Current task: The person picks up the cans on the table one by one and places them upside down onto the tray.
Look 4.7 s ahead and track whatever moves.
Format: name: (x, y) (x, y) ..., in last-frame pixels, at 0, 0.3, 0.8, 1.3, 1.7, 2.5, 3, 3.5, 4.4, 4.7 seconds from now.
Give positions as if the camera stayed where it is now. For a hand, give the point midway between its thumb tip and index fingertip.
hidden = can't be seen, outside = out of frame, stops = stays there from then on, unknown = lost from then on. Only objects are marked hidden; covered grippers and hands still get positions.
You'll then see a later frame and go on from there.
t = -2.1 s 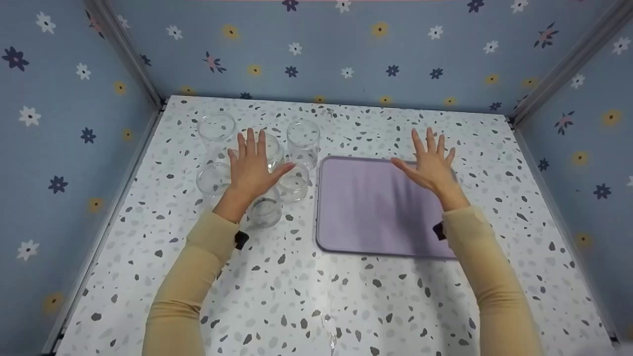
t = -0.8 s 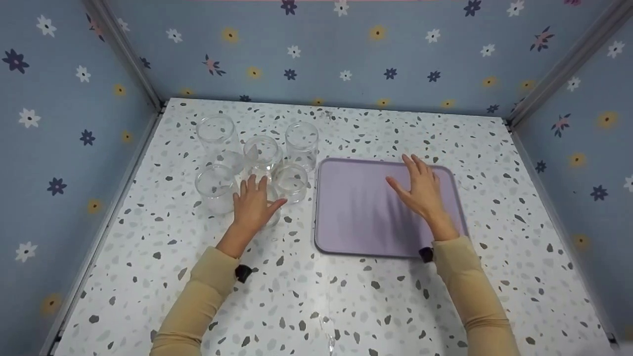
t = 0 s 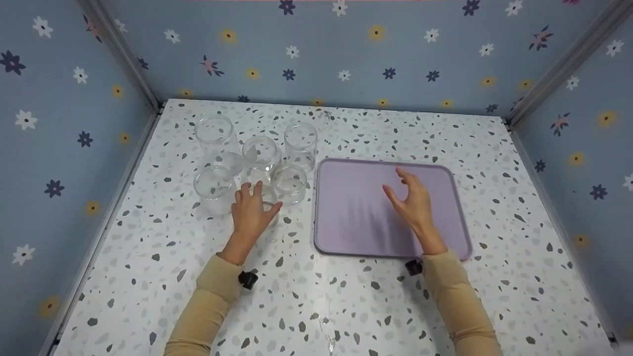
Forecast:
small clear plastic can: (262, 209) (263, 207) (285, 208) (299, 201) (310, 199) (333, 204) (336, 205) (343, 205) (381, 193) (396, 184)
left hand: (264, 188) (264, 189) (271, 188) (281, 183) (291, 183) (312, 190) (314, 190) (305, 189) (276, 186) (267, 182)
right hand: (383, 173) (381, 176) (370, 181) (357, 186) (351, 186) (342, 187) (343, 188) (349, 187) (375, 177) (385, 171)

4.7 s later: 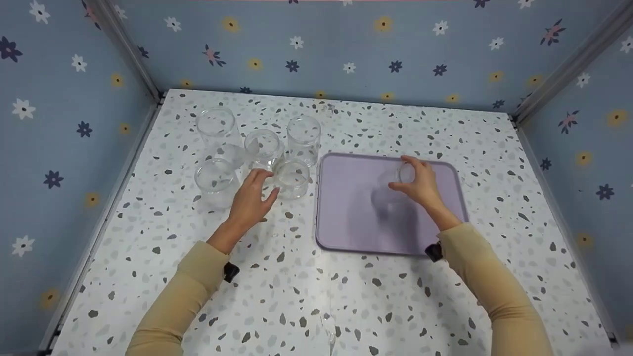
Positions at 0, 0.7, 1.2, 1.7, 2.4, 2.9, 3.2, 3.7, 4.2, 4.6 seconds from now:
small clear plastic can: (401, 181) (424, 173) (438, 172) (442, 173) stops
wide clear plastic can: (218, 183) (218, 183) (218, 183) (218, 183) (218, 183) (219, 182) (219, 181) (223, 179) (234, 181) (255, 183)
left hand: (269, 177) (241, 166) (228, 163) (227, 161) (223, 162) (221, 162) (223, 161) (231, 166) (243, 168) (260, 171)
right hand: (389, 167) (413, 159) (426, 155) (431, 155) (430, 154) (431, 154) (432, 153) (428, 148) (416, 151) (406, 152)

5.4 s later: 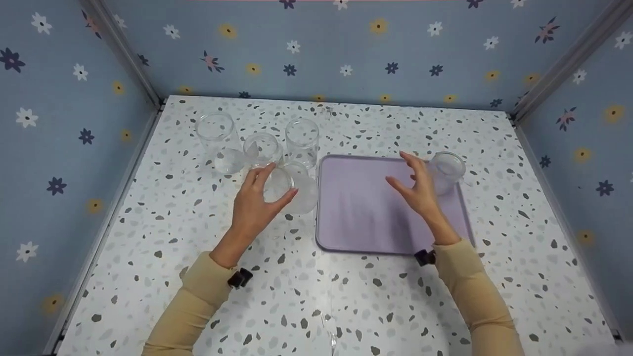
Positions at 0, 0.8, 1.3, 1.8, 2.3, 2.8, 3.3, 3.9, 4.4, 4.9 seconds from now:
wide clear plastic can: (291, 189) (310, 192) (326, 195) (334, 199) (336, 202) (338, 202) (340, 201) (354, 196) (368, 187) (378, 177)
left hand: (279, 173) (290, 174) (296, 179) (304, 181) (307, 183) (308, 183) (306, 182) (295, 177) (284, 166) (277, 151)
right hand: (386, 161) (368, 177) (353, 186) (347, 193) (345, 193) (345, 193) (346, 192) (353, 185) (361, 176) (369, 164)

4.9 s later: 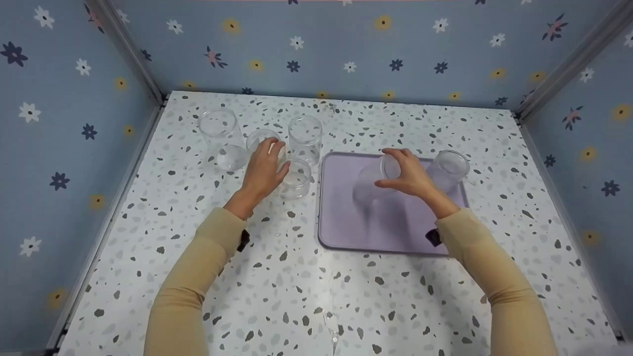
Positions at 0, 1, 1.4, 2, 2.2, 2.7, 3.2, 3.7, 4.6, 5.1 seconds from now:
wide clear plastic can: (382, 175) (401, 166) stops
clear square can with yellow label: (265, 154) (265, 154) (265, 154) (264, 156) (263, 155) (264, 154) (262, 151) (261, 151) (276, 153) (296, 164)
left hand: (280, 148) (271, 133) (270, 132) (269, 133) (268, 133) (268, 133) (265, 127) (260, 126) (269, 131) (281, 143)
right hand: (372, 162) (390, 146) (390, 148) (388, 151) (388, 150) (388, 148) (387, 144) (387, 138) (376, 144) (367, 156)

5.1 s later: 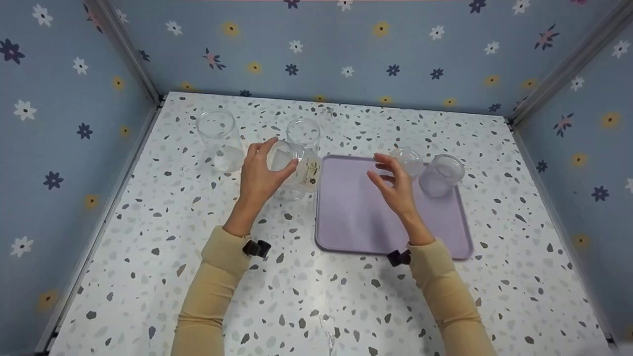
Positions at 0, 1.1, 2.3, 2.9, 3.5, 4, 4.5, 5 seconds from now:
clear square can with yellow label: (296, 165) (327, 186) (338, 198) (339, 196) (357, 174) (353, 166) (348, 167) (347, 164)
left hand: (280, 145) (292, 166) (302, 181) (297, 179) (294, 172) (293, 165) stops
right hand: (365, 159) (351, 177) (352, 186) (354, 181) (354, 161) (348, 155) (341, 152) (338, 149)

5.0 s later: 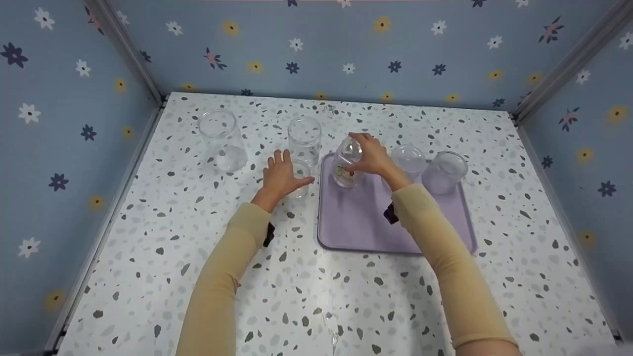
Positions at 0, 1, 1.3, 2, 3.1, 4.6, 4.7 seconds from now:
short clear plastic can: (294, 179) (293, 180) (293, 179) (297, 176) (323, 179) (334, 187) (335, 188)
left hand: (293, 160) (294, 167) (292, 168) (295, 163) (309, 164) (313, 175) (315, 174)
right hand: (340, 147) (336, 145) (338, 144) (342, 141) (340, 164) (338, 181) (340, 182)

